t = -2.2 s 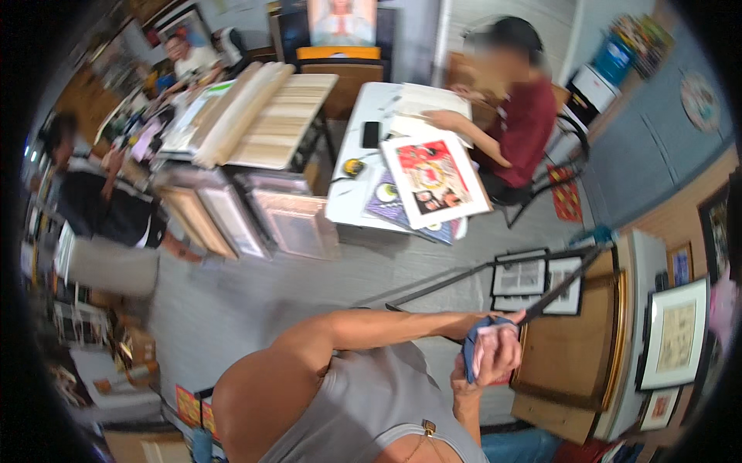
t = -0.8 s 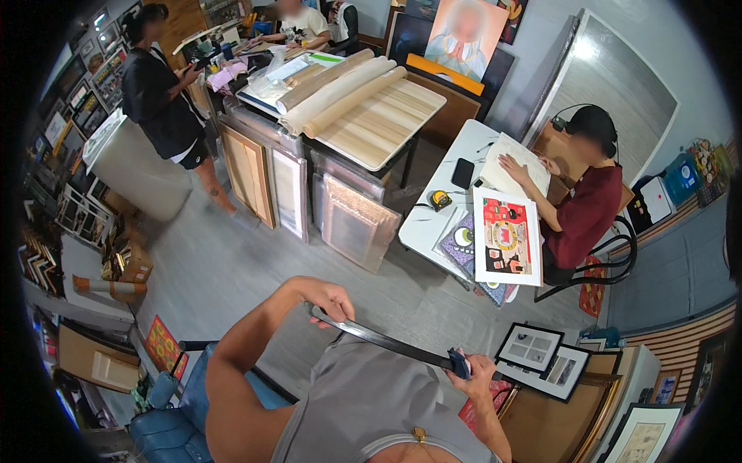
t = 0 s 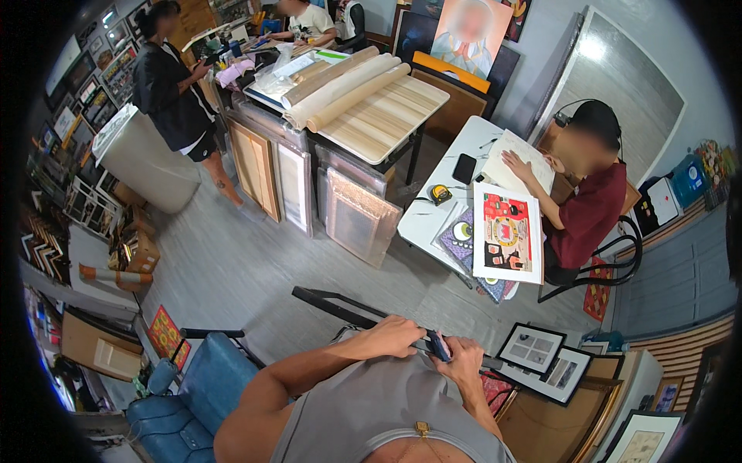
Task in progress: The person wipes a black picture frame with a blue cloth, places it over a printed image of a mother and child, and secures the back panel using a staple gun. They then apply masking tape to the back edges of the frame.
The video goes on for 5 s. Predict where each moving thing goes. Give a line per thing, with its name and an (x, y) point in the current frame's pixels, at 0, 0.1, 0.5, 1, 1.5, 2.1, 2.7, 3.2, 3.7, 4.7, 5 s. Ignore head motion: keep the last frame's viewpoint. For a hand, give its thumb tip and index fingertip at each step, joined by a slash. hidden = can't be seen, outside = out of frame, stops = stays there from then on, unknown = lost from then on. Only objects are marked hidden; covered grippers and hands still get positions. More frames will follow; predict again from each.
black picture frame: (388, 326) (389, 329) (364, 331) (388, 341) (362, 326) (184, 275) (78, 298) (75, 355) hidden hidden hidden
blue cloth: (438, 345) (438, 346) (453, 342) (475, 343) (460, 309) (305, 193) (132, 223) (102, 301) (89, 360) (89, 330) (96, 331)
pale pink cloth: (444, 345) (444, 346) (462, 334) (480, 341) hidden hidden hidden hidden hidden hidden hidden
left hand: (412, 353)/(418, 337) (414, 354)/(416, 337) (404, 351)/(394, 336) (402, 354)/(386, 339) (338, 338)/(321, 324) (123, 341)/(127, 352) (71, 370)/(79, 367) (57, 328)/(64, 334) unknown
right hand: (436, 353)/(445, 345) (434, 353)/(445, 345) (445, 343)/(453, 326) (472, 349)/(481, 332) (467, 316)/(465, 300) (305, 183)/(306, 194) (128, 216)/(133, 226) (97, 302)/(102, 305) (87, 363)/(92, 365) (87, 331)/(89, 331) (94, 332)/(98, 331)

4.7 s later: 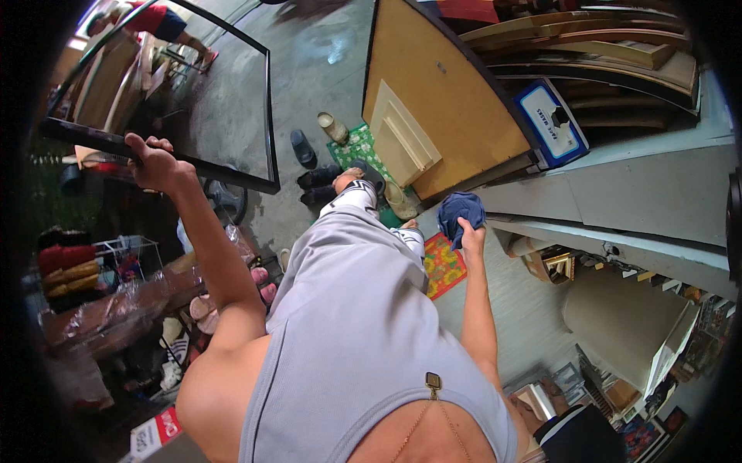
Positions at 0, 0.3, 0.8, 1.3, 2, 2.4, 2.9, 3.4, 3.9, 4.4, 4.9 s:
black picture frame: (180, 98) (213, 41) (264, 32) (316, 46) (245, 4) outside outside outside outside outside outside
blue cloth: (460, 216) (455, 236) (410, 259) (333, 259) (343, 103) outside outside outside outside outside outside
left hand: (129, 133)/(136, 142) (171, 49)/(170, 56) (251, 8)/(242, 17) outside/(323, 0) outside/(228, 9) (210, 1)/(209, 2) outside outside/(174, 3) (177, 0)/(172, 4) outside outside
right hand: (458, 216)/(459, 209) (453, 231)/(455, 232) (407, 255)/(407, 262) (331, 256)/(330, 262) (315, 78)/(330, 82) outside outside outside outside outside outside

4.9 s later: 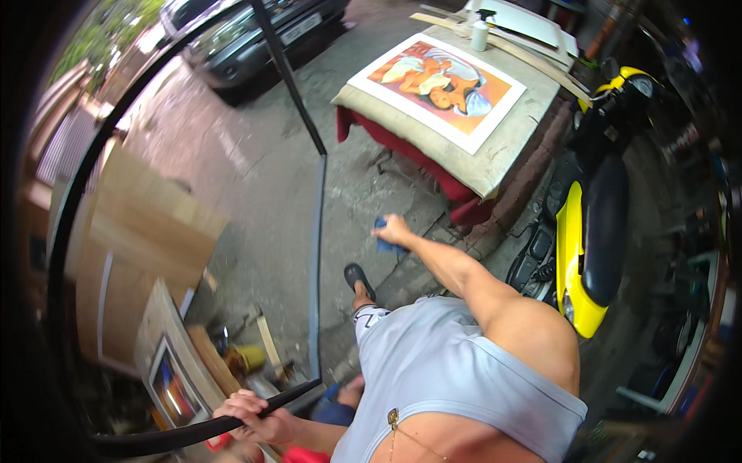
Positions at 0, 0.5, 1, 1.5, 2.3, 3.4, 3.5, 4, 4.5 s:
black picture frame: (191, 231) (231, 39) outside outside (441, 93) (438, 102) stops
blue cloth: (387, 234) (414, 150) (467, 23) stops
left hand: (232, 409)/(242, 412) (132, 115)/(140, 120) (197, 11)/(200, 18) outside (415, 32)/(413, 34) (418, 45)/(422, 47) (418, 46)/(422, 48) stops
right hand: (373, 233)/(383, 224) (401, 123)/(407, 119) (410, 23)/(415, 31) (367, 5)/(366, 9) (384, 128)/(382, 132) (386, 119)/(383, 130) (386, 118)/(384, 130) (353, 103)/(343, 116) (348, 105)/(346, 108)

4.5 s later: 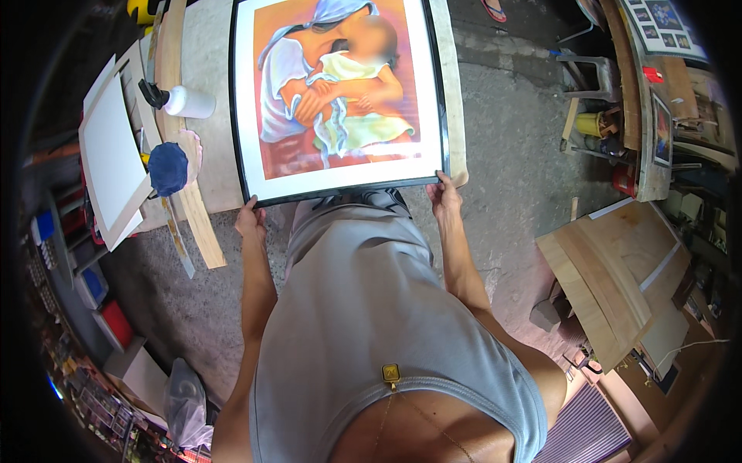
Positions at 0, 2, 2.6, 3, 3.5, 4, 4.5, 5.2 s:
blue cloth: (168, 169) (161, 182) (210, 175) (248, 143) (466, 28) outside outside hidden
pale pink cloth: (190, 156) (190, 156) (190, 156) (190, 156) (248, 130) (435, 88) (216, 215) (177, 157)
left hand: (255, 197)/(252, 200) (181, 156)/(175, 165) (188, 165)/(185, 165) (199, 168)/(188, 173) (213, 131)/(208, 121) (445, 79)/(433, 38) (210, 212)/(193, 202) (259, 195)/(243, 193)
right hand: (439, 173)/(438, 177) (361, 187)/(365, 192) (231, 175)/(231, 163) (271, 147)/(280, 130) (478, 30)/(486, 14) outside outside (436, 172)/(445, 176)

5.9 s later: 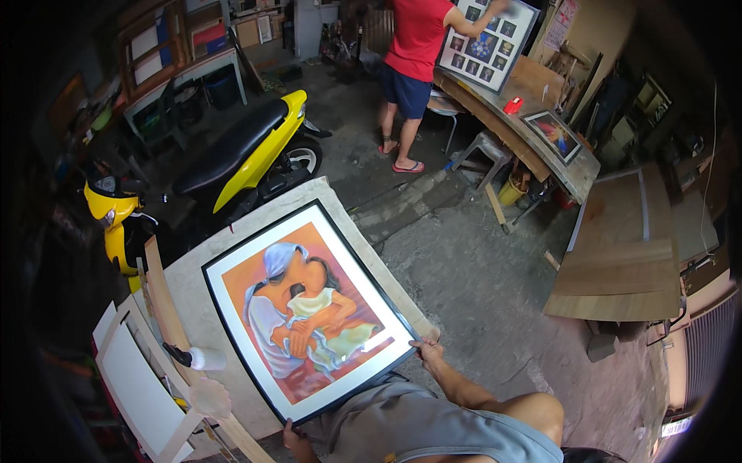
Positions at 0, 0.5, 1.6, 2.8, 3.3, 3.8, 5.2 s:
black picture frame: (306, 310) (308, 313) (306, 315) (315, 318) (316, 320) (311, 307) (260, 218)
mother and child print with wooden backing: (306, 310) (306, 315) (304, 318) (306, 314) (306, 314) (303, 303) (262, 223)
left hand: (286, 419)/(291, 422) (294, 423)/(293, 420) (264, 409)/(277, 405) (237, 357)/(249, 357) (242, 349)/(246, 349) (217, 344)/(226, 342) (178, 326)/(168, 306)
right hand: (411, 342)/(416, 340) (415, 339)/(418, 338) (418, 308)/(408, 318) (401, 273)/(391, 294) (387, 274)/(381, 279) (394, 262)/(385, 264) (382, 193)/(371, 176)

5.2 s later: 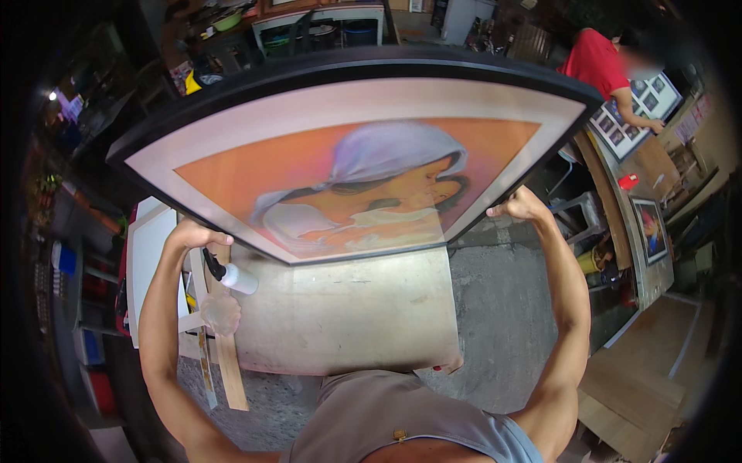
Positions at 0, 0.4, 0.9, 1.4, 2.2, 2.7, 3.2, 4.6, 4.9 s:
black picture frame: (359, 179) (354, 237) (356, 264) (361, 276) (364, 275) (367, 277) (365, 278) stops
mother and child print with wooden backing: (359, 185) (351, 220) (356, 264) (361, 276) (364, 275) (367, 277) (365, 278) stops
left hand: (227, 243)/(227, 220) (241, 238)/(248, 222) (254, 268)/(265, 253) (272, 288)/(285, 275) (278, 289)/(294, 279) (282, 216)/(287, 195) (281, 223)/(290, 196) (362, 323)/(352, 315) (353, 366)/(357, 363)
right hand: (488, 214)/(485, 191) (473, 204)/(468, 194) (450, 227)/(440, 218) (448, 253)/(439, 245) (446, 268)/(438, 264) (435, 222)/(426, 199) (439, 224)/(419, 190) (363, 310)/(358, 307) (334, 347)/(348, 360)

